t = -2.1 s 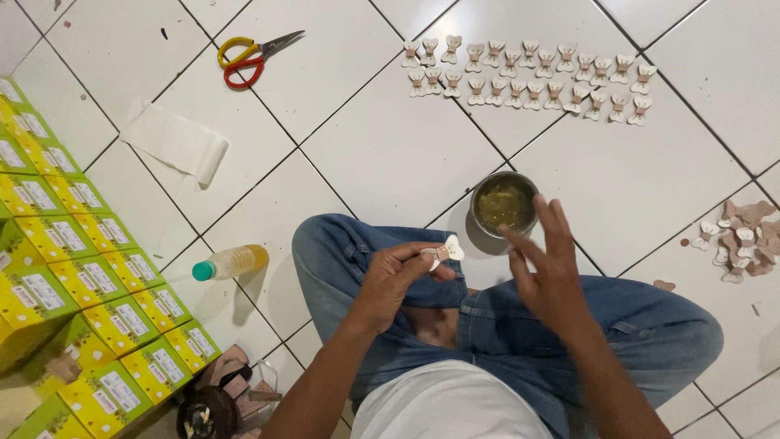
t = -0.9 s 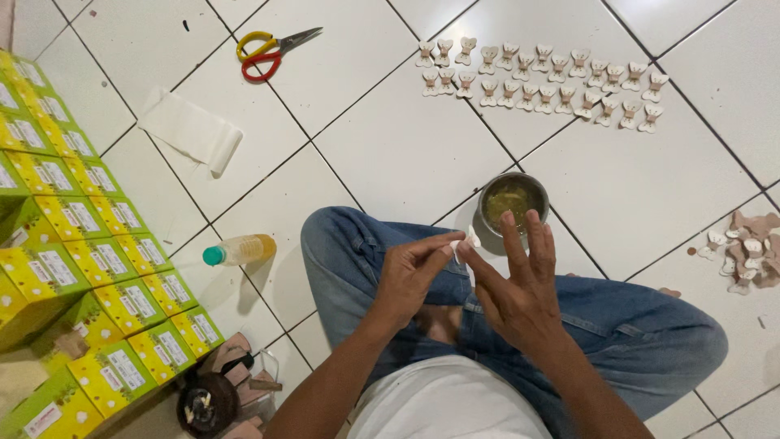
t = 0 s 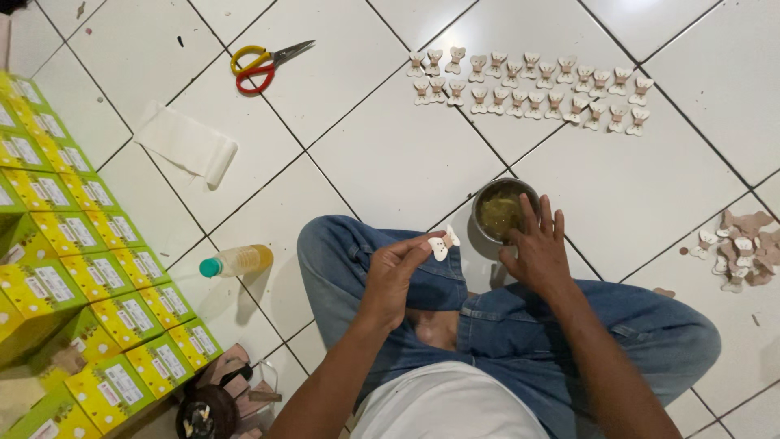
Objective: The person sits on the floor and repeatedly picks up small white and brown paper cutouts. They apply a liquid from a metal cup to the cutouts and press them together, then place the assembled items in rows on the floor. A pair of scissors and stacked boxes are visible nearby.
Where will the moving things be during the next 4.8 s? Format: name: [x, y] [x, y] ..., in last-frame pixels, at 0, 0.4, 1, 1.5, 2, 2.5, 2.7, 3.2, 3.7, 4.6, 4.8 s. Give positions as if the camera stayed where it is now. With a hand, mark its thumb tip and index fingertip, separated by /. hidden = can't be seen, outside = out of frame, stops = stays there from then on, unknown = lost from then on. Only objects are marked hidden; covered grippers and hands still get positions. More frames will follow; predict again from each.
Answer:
white and brown bear cutout: [444, 243] [453, 249] [400, 145] [403, 93] stops
white and brown bear cutout: hidden hidden hidden hidden hidden hidden hidden [654, 299] [547, 265] [404, 230] [421, 232]
left hand: [428, 245]/[442, 235] [438, 248]/[450, 240] [400, 151]/[401, 151] [404, 118]/[407, 120] [395, 122]/[396, 126] [423, 159]/[426, 172] [513, 206]/[503, 223] [533, 241]/[529, 244] [537, 254]/[538, 257] [399, 228]/[404, 227] [412, 229]/[420, 234]
right hand: [504, 252]/[510, 239] [471, 278]/[455, 253] [580, 253]/[591, 231] [578, 273]/[590, 255] [570, 271]/[584, 249] [695, 311]/[748, 307] [675, 301]/[721, 302] [657, 301]/[696, 301] [627, 282]/[663, 257] [703, 255]/[734, 245] [549, 236]/[565, 214]

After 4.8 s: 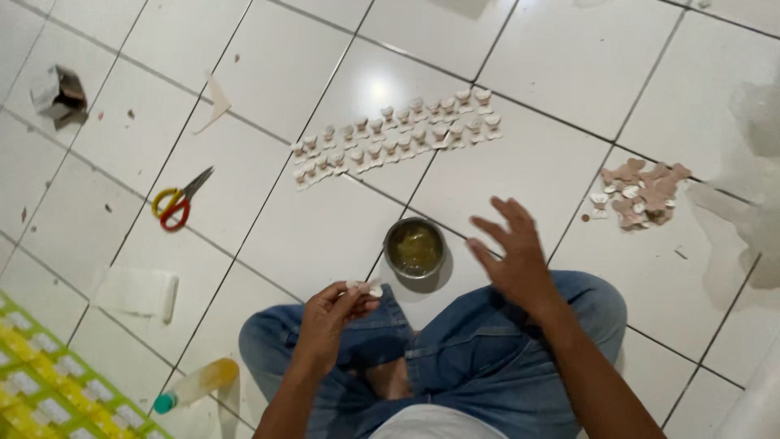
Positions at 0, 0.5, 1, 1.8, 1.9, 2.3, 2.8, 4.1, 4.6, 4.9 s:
white and brown bear cutout: [366, 289] [361, 293] [390, 278] [392, 282] [394, 285] [363, 287] [364, 293] [381, 295] [384, 300] [388, 298]
left hand: [354, 290]/[368, 290] [353, 300]/[367, 292] [373, 286]/[394, 280] [380, 289]/[395, 274] [380, 290]/[396, 274] [353, 295]/[364, 279] [355, 302]/[367, 289] [369, 298]/[383, 284] [376, 301]/[392, 285] [376, 302]/[392, 288]
right hand: [478, 245]/[482, 221] [441, 269]/[453, 250] [436, 308]/[415, 291] [434, 309]/[408, 291] [433, 305]/[409, 287] [440, 265]/[444, 235] [446, 271]/[461, 258] [452, 282]/[458, 272] [421, 317]/[391, 302] [426, 315]/[398, 295]

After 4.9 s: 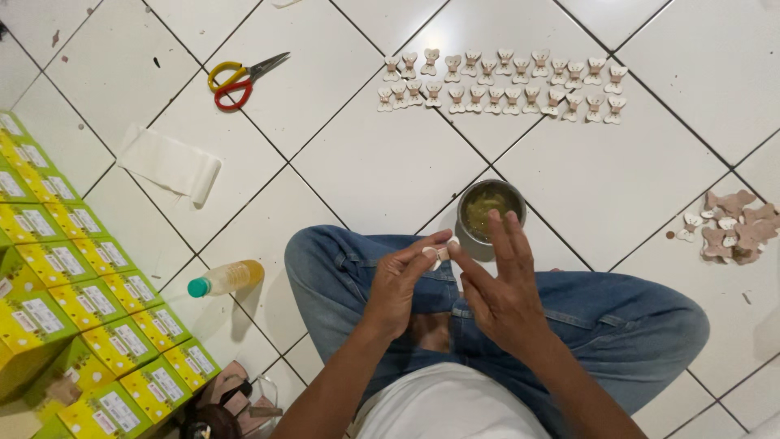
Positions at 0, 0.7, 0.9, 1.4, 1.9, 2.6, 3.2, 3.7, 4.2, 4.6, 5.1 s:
white and brown bear cutout: [441, 251] [425, 240] [432, 242] [412, 235] [405, 233] [439, 240] [433, 235] [428, 229] [431, 231] [431, 233] [403, 205]
left hand: [429, 252]/[447, 243] [416, 242]/[434, 239] [423, 245]/[440, 240] [402, 240]/[419, 232] [396, 242]/[407, 233] [430, 242]/[440, 233] [420, 238]/[436, 232] [417, 234]/[433, 228] [419, 235]/[435, 229] [418, 236]/[434, 230] [393, 210]/[400, 204]
right hand: [473, 280]/[457, 252] [488, 254]/[500, 248] [476, 269]/[464, 250] [484, 238]/[502, 211] [476, 241]/[495, 224] [460, 267]/[444, 242] [482, 256]/[487, 226] [488, 258]/[505, 247] [458, 269]/[440, 242] [462, 271]/[447, 243] [513, 240]/[521, 212]

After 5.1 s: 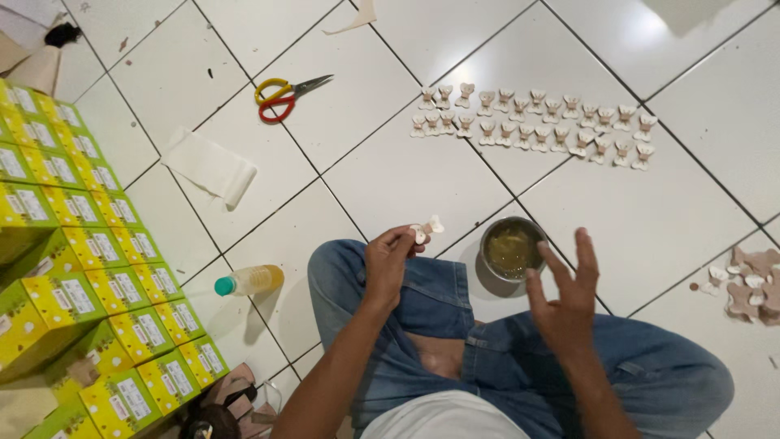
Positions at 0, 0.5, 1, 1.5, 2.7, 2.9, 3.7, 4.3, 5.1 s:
white and brown bear cutout: [428, 229] [404, 118] [411, 96] stops
white and brown bear cutout: hidden hidden hidden hidden [652, 268] [650, 269] [470, 249] [414, 266] [450, 263]
metal cup: [513, 249] [513, 249] [513, 249] [513, 249] [513, 249] [513, 249] [493, 245] [508, 230] [506, 228]
left hand: [413, 232]/[420, 226] [401, 128]/[403, 131] [408, 121]/[408, 126] [369, 116]/[366, 123] [652, 279]/[628, 277] [649, 276]/[615, 286] [466, 244]/[473, 244] [406, 266]/[417, 263] [433, 261]/[456, 262]
right hand: [530, 275]/[541, 248] [564, 275]/[581, 256] [569, 295]/[586, 276] [513, 276]/[528, 254] [677, 300]/[723, 283] [694, 323]/[734, 324] [512, 268]/[545, 246] [479, 260]/[493, 237] [496, 304]/[482, 283]

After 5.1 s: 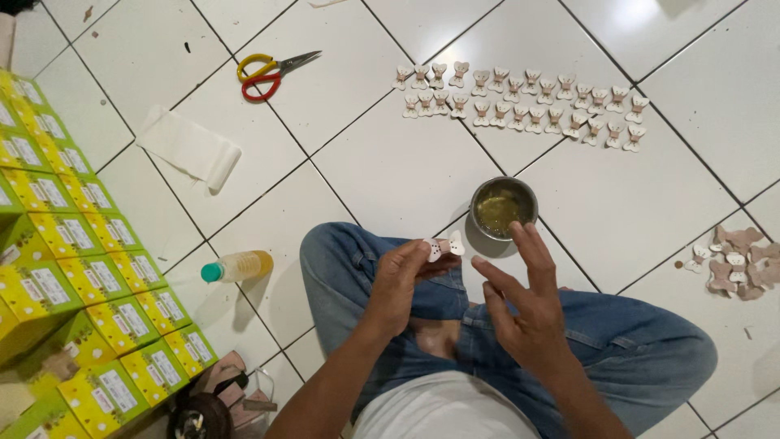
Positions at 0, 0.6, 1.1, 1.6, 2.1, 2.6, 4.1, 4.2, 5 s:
white and brown bear cutout: [445, 246] [448, 255] [445, 260] [459, 290] [438, 282] [453, 252] [463, 250] [460, 251] [417, 187]
left hand: [428, 244]/[450, 245] [438, 248]/[463, 246] [430, 252]/[457, 252] [440, 267]/[465, 266] [417, 260]/[438, 260] [431, 247]/[449, 247] [441, 250]/[458, 251] [438, 248]/[454, 251] [410, 192]/[415, 187]
right hand: [491, 287]/[478, 266] [474, 287]/[456, 264] [478, 291]/[462, 266] [487, 322]/[478, 298] [510, 233]/[525, 209] [489, 238]/[507, 230] [489, 280]/[487, 255] [499, 257]/[506, 234] [567, 261]/[578, 239]

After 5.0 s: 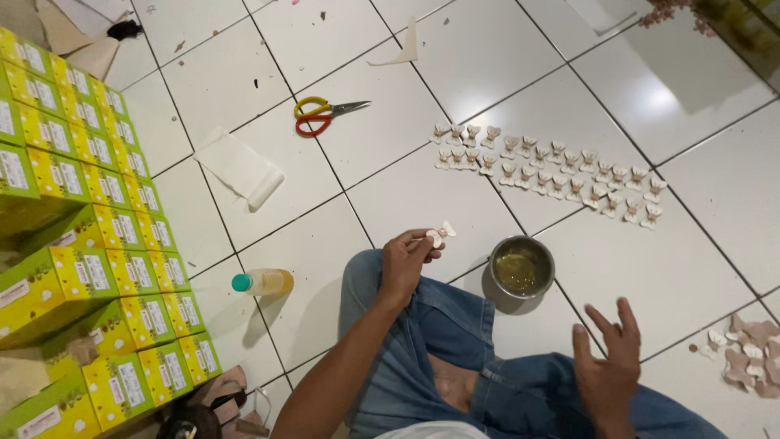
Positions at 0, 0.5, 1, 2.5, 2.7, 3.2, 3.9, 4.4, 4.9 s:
white and brown bear cutout: [440, 233] [425, 165] [429, 165] [429, 154] stops
white and brown bear cutout: hidden hidden hidden hidden [672, 342] [634, 365] [657, 388] [631, 332] [483, 321]
left hand: [431, 236]/[435, 233] [422, 165]/[419, 167] [422, 173]/[418, 180] [432, 292]/[427, 301] [442, 296]/[422, 312] [481, 316]/[466, 322] [452, 342]/[442, 352] [458, 343]/[452, 356] [480, 317]/[488, 320]
right hand: [577, 328]/[589, 307] [604, 342]/[635, 331] [603, 357]/[627, 341] [711, 384]/[767, 393] [659, 345]/[699, 340] [628, 368]/[663, 363] [656, 389]/[700, 383] [654, 352]/[696, 327] [524, 314]/[540, 283]

